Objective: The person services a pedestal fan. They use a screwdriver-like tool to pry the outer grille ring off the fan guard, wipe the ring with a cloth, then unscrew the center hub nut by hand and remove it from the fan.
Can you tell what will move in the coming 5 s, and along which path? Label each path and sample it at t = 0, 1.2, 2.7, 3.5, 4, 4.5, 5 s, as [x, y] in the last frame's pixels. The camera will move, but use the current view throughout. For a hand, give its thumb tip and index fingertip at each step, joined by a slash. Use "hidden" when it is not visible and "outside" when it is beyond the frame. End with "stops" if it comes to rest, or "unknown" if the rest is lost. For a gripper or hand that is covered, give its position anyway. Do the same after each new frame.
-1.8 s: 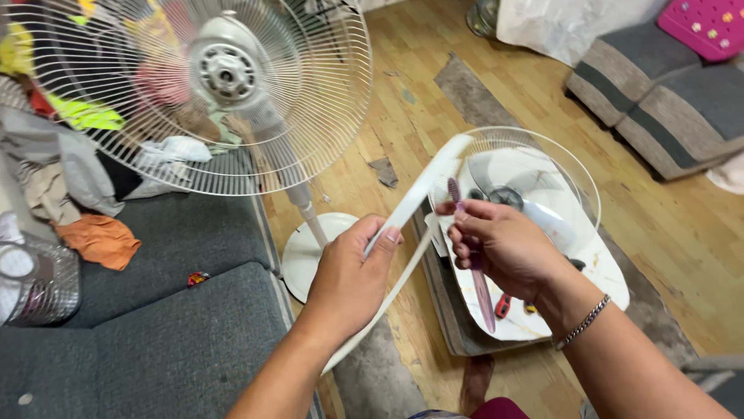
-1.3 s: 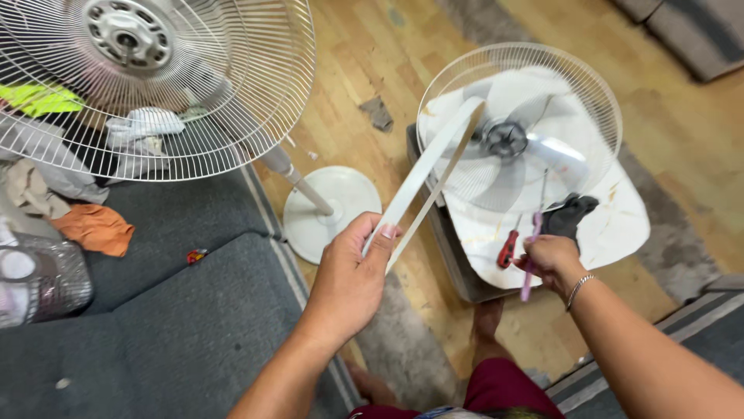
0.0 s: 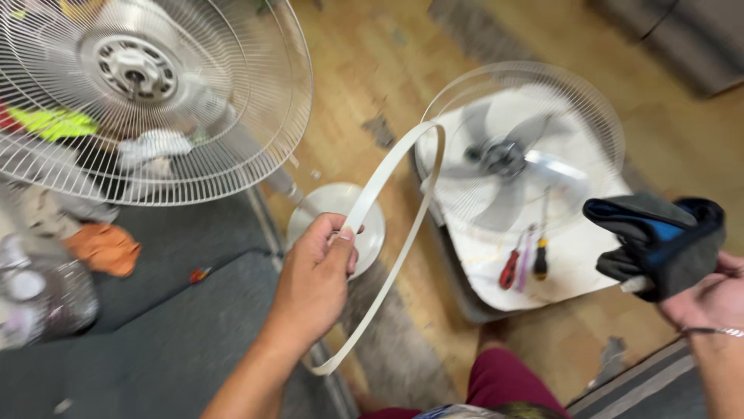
white plastic fan grille ring: [366, 215] [340, 200] [288, 278] outside outside outside outside
grey and blue cloth: [657, 242] [342, 151] [278, 281] [81, 407] outside outside outside
left hand: [350, 228]/[359, 237] [328, 223]/[329, 236] [288, 275]/[303, 282] outside outside outside outside
right hand: [709, 232]/[670, 209] [382, 66]/[370, 88] [323, 136]/[323, 157] [51, 321]/[62, 340] outside outside outside

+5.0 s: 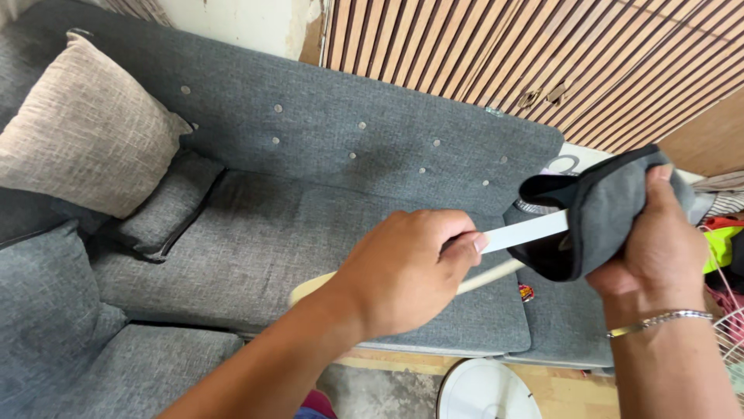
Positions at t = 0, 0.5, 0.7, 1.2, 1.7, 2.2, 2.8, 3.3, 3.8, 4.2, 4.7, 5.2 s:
white plastic fan grille ring: [498, 239] [491, 242] [497, 235] [499, 244] [313, 302] [498, 240] [492, 240] [501, 244] [326, 299] [514, 240] [519, 250] [515, 243]
grey and blue cloth: [595, 214] [540, 229] [577, 215] [576, 223] [532, 244] [565, 229] [546, 232] [583, 224] [534, 250] [568, 234] [594, 234] [563, 236]
left hand: [480, 245]/[470, 259] [492, 238]/[475, 253] [480, 238]/[468, 258] [480, 248]/[469, 268] [490, 244]/[477, 258] [488, 245]/[467, 267] [486, 243]/[467, 263] [482, 252]/[467, 271] [501, 249]/[499, 253] [508, 248]/[487, 264] [508, 259]/[492, 273] [520, 247]/[498, 261]
right hand: [654, 169]/[618, 159] [600, 181]/[569, 185] [631, 166]/[595, 153] [639, 169]/[600, 161] [583, 183]/[553, 193] [624, 170]/[583, 163] [603, 176]/[565, 172] [648, 174]/[602, 162] [583, 191]/[548, 191] [627, 188]/[595, 192] [649, 181]/[591, 171] [627, 179]/[587, 179]

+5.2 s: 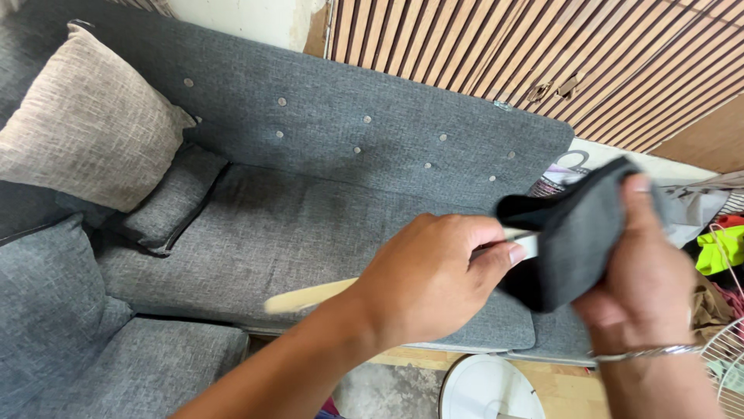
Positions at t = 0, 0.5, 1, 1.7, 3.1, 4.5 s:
white plastic fan grille ring: [523, 244] [325, 300] [523, 253] [337, 302] [530, 254] [523, 245]
grey and blue cloth: [572, 236] [560, 247] [598, 240] [549, 253] [588, 243] [593, 238]
left hand: [529, 249]/[506, 262] [531, 253]/[505, 272] [512, 261]/[486, 280] [533, 251]/[514, 268] [529, 261]/[499, 280] [507, 267]/[471, 285]
right hand: [641, 178]/[598, 178] [630, 182]/[594, 182] [669, 188]/[631, 172] [620, 196]/[580, 195] [661, 181]/[614, 166] [678, 189]/[640, 183]

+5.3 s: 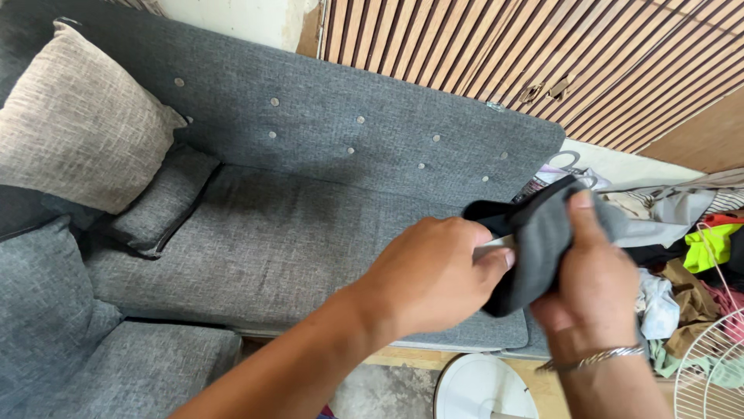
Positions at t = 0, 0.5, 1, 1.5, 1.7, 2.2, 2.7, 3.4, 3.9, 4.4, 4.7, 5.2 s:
white plastic fan grille ring: [494, 244] [478, 245] [327, 292] [478, 266] [488, 251] [509, 287] [525, 332] [564, 342] [401, 322] [539, 312] [360, 326] [517, 284]
grey and blue cloth: [537, 244] [640, 237] [524, 255] [510, 264] [560, 247] [575, 306] [558, 361] [685, 410] [570, 357] [623, 306] [553, 280] [571, 276]
left hand: [512, 258]/[482, 271] [433, 278]/[422, 283] [505, 275]/[473, 276] [506, 277]/[472, 276] [475, 279]/[455, 279] [500, 304]/[469, 297] [550, 356]/[520, 341] [539, 349]/[517, 344] [557, 348]/[526, 352] [519, 318]/[497, 331] [522, 286]/[502, 303] [504, 284]/[487, 300]
right hand: [606, 205]/[578, 209] [696, 180]/[634, 164] [567, 207]/[543, 205] [548, 217]/[532, 215] [612, 204]/[569, 196] [643, 277]/[607, 263] [650, 352]/[617, 333] outside [672, 347]/[644, 329] [693, 272]/[641, 249] [624, 241]/[586, 225] [647, 228]/[603, 210]

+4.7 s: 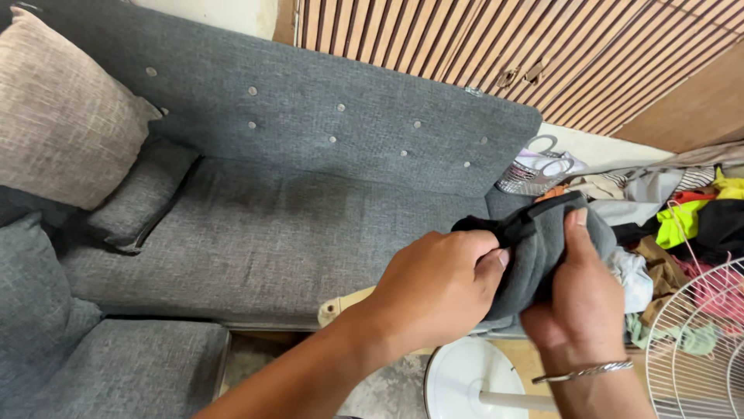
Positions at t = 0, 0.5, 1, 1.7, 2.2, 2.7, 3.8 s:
white plastic fan grille ring: [346, 305] [496, 254] [310, 312] [486, 216] [547, 251] [434, 252] outside
grey and blue cloth: [532, 254] [550, 250] [517, 252] [656, 282] [606, 317] [599, 355] outside
left hand: [502, 256]/[484, 275] [484, 255]/[469, 272] [498, 253]/[480, 268] [456, 212]/[460, 231] [528, 237]/[507, 254] [620, 324]/[580, 330] outside
right hand: [597, 211]/[561, 199] [618, 199]/[577, 185] [582, 215]/[550, 210] [644, 304]/[649, 263] [620, 326]/[621, 277] [605, 374]/[636, 327] outside

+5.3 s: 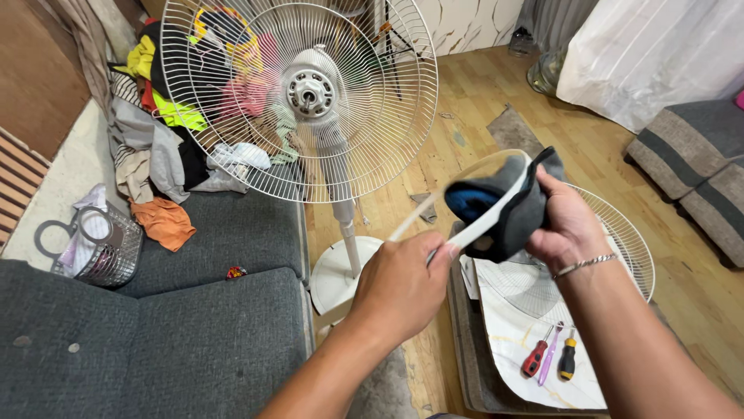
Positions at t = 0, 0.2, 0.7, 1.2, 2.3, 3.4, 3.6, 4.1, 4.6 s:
white plastic fan grille ring: [465, 237] [454, 209] [450, 267] [454, 247] [439, 259] [440, 235] [428, 257] [457, 281] [476, 272]
grey and blue cloth: [506, 207] [453, 225] [503, 212] [492, 207] [509, 182] [491, 183] [523, 174] [571, 194] [548, 235]
left hand: [452, 248]/[438, 264] [450, 208]/[440, 224] [426, 281]/[414, 298] [431, 262]/[422, 283] [399, 286]/[388, 315] [423, 247]/[423, 266] [362, 305]/[353, 326] [366, 310]/[348, 331] [437, 282]/[439, 294]
right hand: [526, 171]/[502, 174] [489, 190]/[468, 193] [509, 183]/[490, 185] [513, 175]/[492, 178] [530, 151]/[506, 151] [529, 141]/[509, 141] [562, 137]/[546, 135] [588, 152]/[596, 160] [564, 189]/[557, 196]

